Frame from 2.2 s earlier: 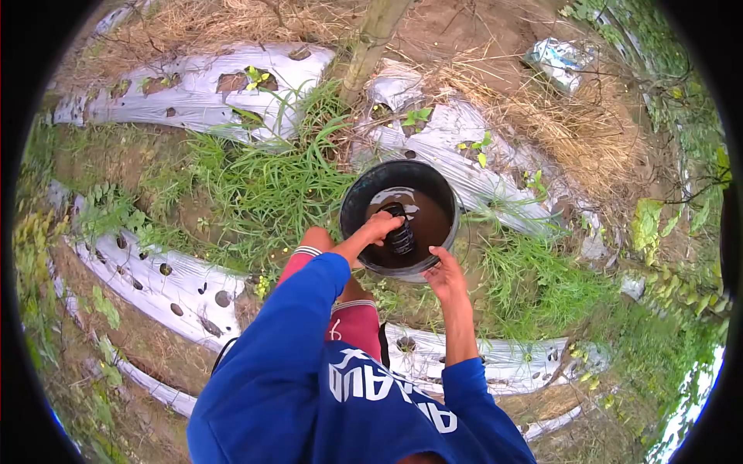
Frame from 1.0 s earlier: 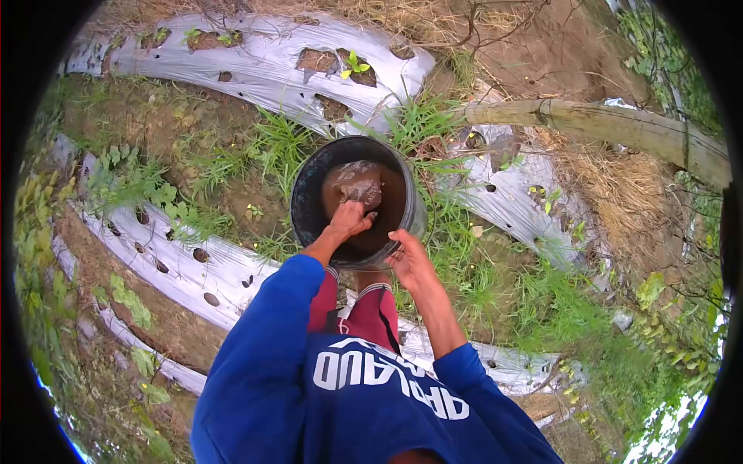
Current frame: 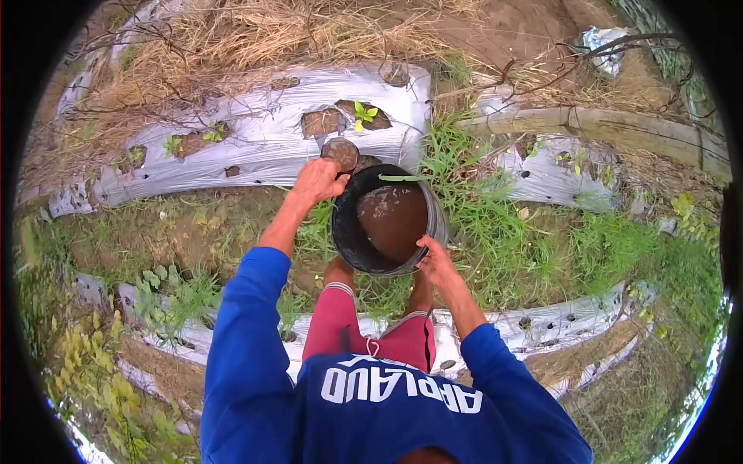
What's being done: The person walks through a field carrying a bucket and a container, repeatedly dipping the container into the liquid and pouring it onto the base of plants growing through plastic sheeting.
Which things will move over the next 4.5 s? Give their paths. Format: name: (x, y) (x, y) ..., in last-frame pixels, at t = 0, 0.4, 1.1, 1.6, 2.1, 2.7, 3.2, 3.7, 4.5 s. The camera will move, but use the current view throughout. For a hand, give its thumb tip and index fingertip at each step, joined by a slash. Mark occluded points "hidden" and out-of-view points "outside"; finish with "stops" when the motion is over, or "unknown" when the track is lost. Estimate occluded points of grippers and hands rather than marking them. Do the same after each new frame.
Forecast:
black plastic bucket: (388, 219) (348, 206) (333, 234) (285, 248) (218, 226) (192, 214) (188, 217) (170, 240) (132, 236)
small black cup: (339, 159) (320, 138) (251, 187) (194, 225) (168, 188) (156, 203) (143, 202) (125, 240) (104, 209)
left hand: (346, 176)/(334, 175) (325, 144)/(319, 137) (256, 198)/(247, 198) (198, 217)/(193, 216) (170, 195)/(170, 192) (158, 194)/(158, 195) (144, 195)/(145, 196) (125, 238)/(127, 239) (104, 198)/(106, 195)
right hand: (421, 240)/(418, 239) (383, 238)/(384, 237) (363, 262)/(363, 257) (312, 269)/(315, 265) (236, 252)/(242, 251) (205, 234)/(212, 234) (198, 239)/(206, 237) (177, 263)/(186, 260) (135, 256)/(140, 255)

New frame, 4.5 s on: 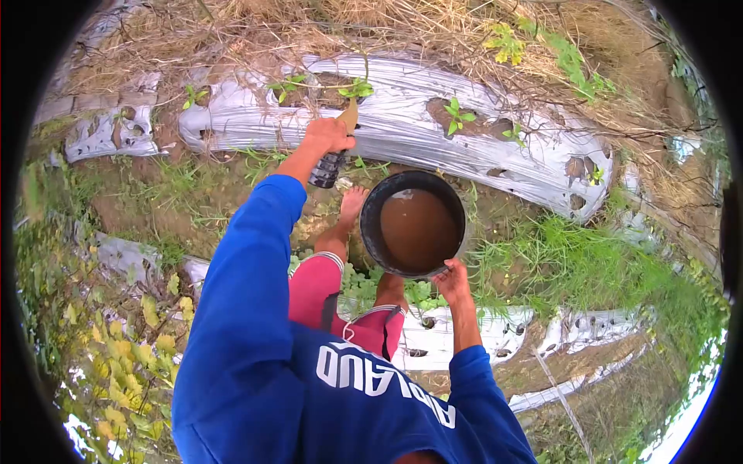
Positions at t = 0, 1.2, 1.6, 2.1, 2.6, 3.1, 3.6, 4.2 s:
black plastic bucket: (413, 224) (364, 203) (341, 205) (310, 227) (277, 226) (243, 201) (207, 202) (185, 216)
small black cup: (330, 160) (377, 225) (363, 221) (305, 213) (226, 152) (213, 123) (154, 173) (148, 156)
left hand: (351, 141)/(336, 135) (385, 212)/(377, 216) (369, 206)/(359, 206) (309, 232)/(302, 225) (229, 167)/(223, 163) (212, 135)/(212, 127) (156, 179)/(156, 176) (152, 154)/(153, 149)
right hand: (448, 261)/(445, 257) (403, 254)/(401, 250) (379, 254)/(381, 252) (340, 261)/(344, 256) (300, 261)/(305, 256) (256, 242)/(261, 238) (216, 237)/(226, 232) (189, 245)/(197, 242)

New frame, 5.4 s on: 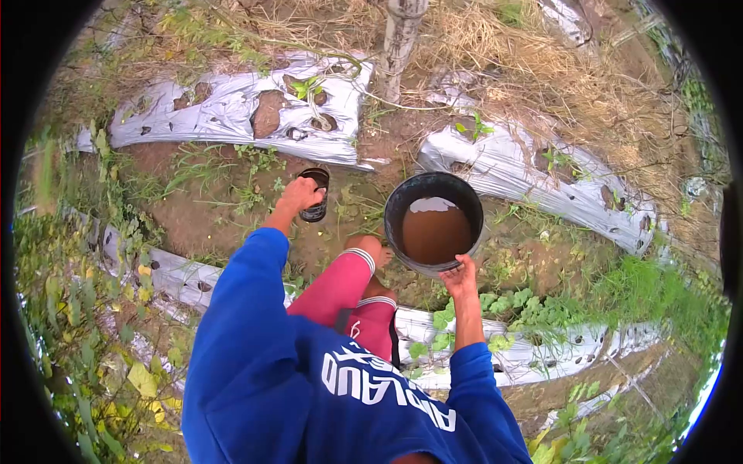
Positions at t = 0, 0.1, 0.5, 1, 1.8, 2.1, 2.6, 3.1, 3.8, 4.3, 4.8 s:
black plastic bucket: (433, 223) (417, 225) (356, 220) (302, 192) (228, 203) (204, 194) (171, 165) (148, 154) (131, 163) (126, 181) (124, 181)
small black cup: (312, 195) (291, 187) (266, 139) (250, 125) (148, 160) (149, 141) (132, 133) (156, 168) (164, 180) (139, 180) (104, 161)
left hand: (324, 190)/(314, 190) (302, 180)/(293, 179) (276, 128)/(272, 125) (252, 135)/(247, 136) (152, 150)/(152, 150) (154, 128)/(156, 127) (132, 139)/(131, 142) (157, 157)/(158, 165) (164, 173)/(167, 177) (137, 193)/(139, 192) (103, 169)/(105, 169)
right hand: (461, 255)/(453, 252) (446, 255)/(439, 253) (379, 252)/(378, 253) (315, 229)/(316, 228) (234, 227)/(241, 229) (204, 215)/(211, 219) (172, 183)/(178, 185) (145, 167)/(154, 169) (127, 181)/(131, 182) (123, 197)/(129, 199) (122, 194)/(129, 196)

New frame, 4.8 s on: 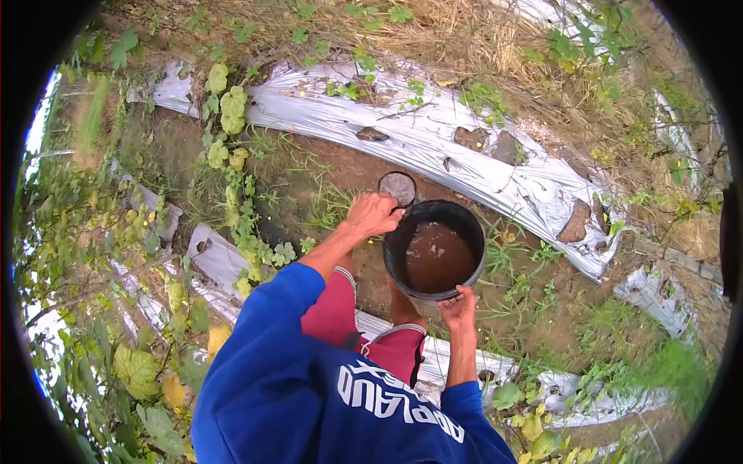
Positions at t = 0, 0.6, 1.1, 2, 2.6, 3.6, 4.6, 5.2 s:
black plastic bucket: (434, 251) (376, 199) (337, 195) (255, 169) (216, 130) (169, 139) (145, 128) (141, 126)
small black cup: (396, 193) (338, 129) (290, 129) (226, 108) (187, 122) (158, 99) (127, 124) (135, 100)
left hand: (400, 214)/(392, 210) (349, 123)/(343, 123) (291, 133)/(287, 136) (231, 98)/(233, 99) (186, 122)/(186, 126) (161, 91)/(164, 92) (127, 121)/(128, 123) (138, 93)/(139, 93)
right hand: (460, 286)/(454, 283) (393, 239)/(390, 241) (347, 234)/(348, 235) (246, 193)/(253, 199) (206, 154)/(213, 157) (155, 152)/(161, 159) (136, 139)/(143, 143) (129, 133)/(134, 139)

